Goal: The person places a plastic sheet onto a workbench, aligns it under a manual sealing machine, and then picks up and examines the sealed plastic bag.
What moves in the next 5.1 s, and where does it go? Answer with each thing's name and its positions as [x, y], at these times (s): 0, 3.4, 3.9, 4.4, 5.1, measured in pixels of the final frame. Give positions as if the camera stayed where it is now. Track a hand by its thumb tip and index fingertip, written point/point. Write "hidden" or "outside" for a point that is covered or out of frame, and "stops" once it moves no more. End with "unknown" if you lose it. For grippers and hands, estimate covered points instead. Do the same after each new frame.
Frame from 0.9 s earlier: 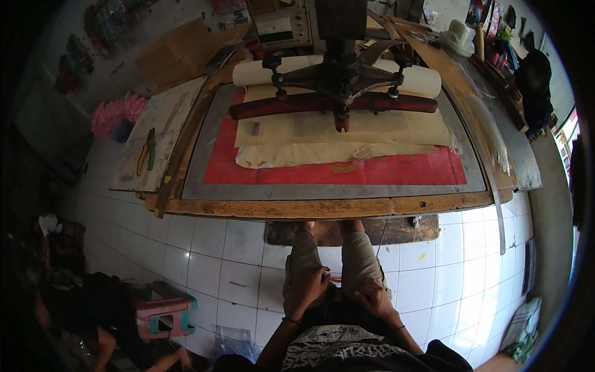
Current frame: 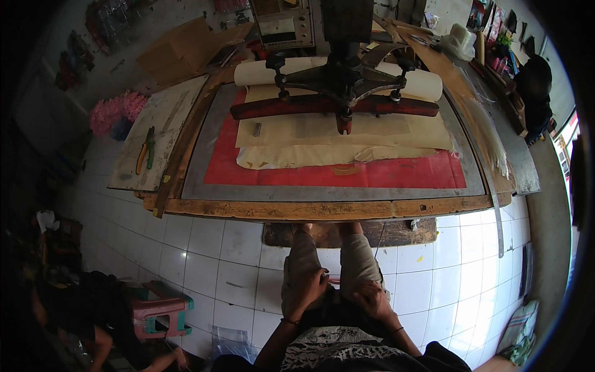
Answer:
right hand: [356, 296]/[359, 294] [354, 302]/[358, 300] [353, 305]/[357, 301] [353, 307]/[357, 305] [374, 159]/[370, 142]

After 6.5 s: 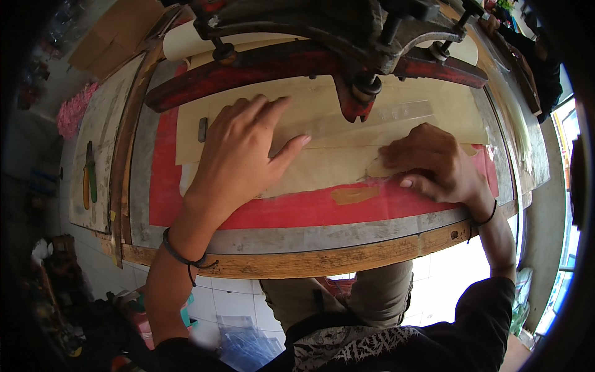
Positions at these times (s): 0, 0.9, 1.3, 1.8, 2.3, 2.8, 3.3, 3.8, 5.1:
clear plastic bag: [346, 139] [343, 164] [342, 168] [346, 177] [342, 178] [349, 179] [367, 179] [355, 178] [351, 159]
left hand: [302, 150]/[287, 117] [302, 177]/[289, 154] [302, 181]/[275, 168] [299, 168]/[296, 170] [289, 167]/[294, 164] [279, 172]/[286, 160] [279, 167]/[279, 153] [287, 176]/[291, 163] [275, 154]/[284, 135]
right hand: [402, 184]/[396, 159] [413, 141]/[420, 127] [417, 135]/[421, 133] [418, 142]/[420, 141] [420, 138]/[420, 139] [421, 136]/[420, 138] [429, 139]/[415, 140] [422, 139]/[418, 139] [417, 111]/[419, 114]

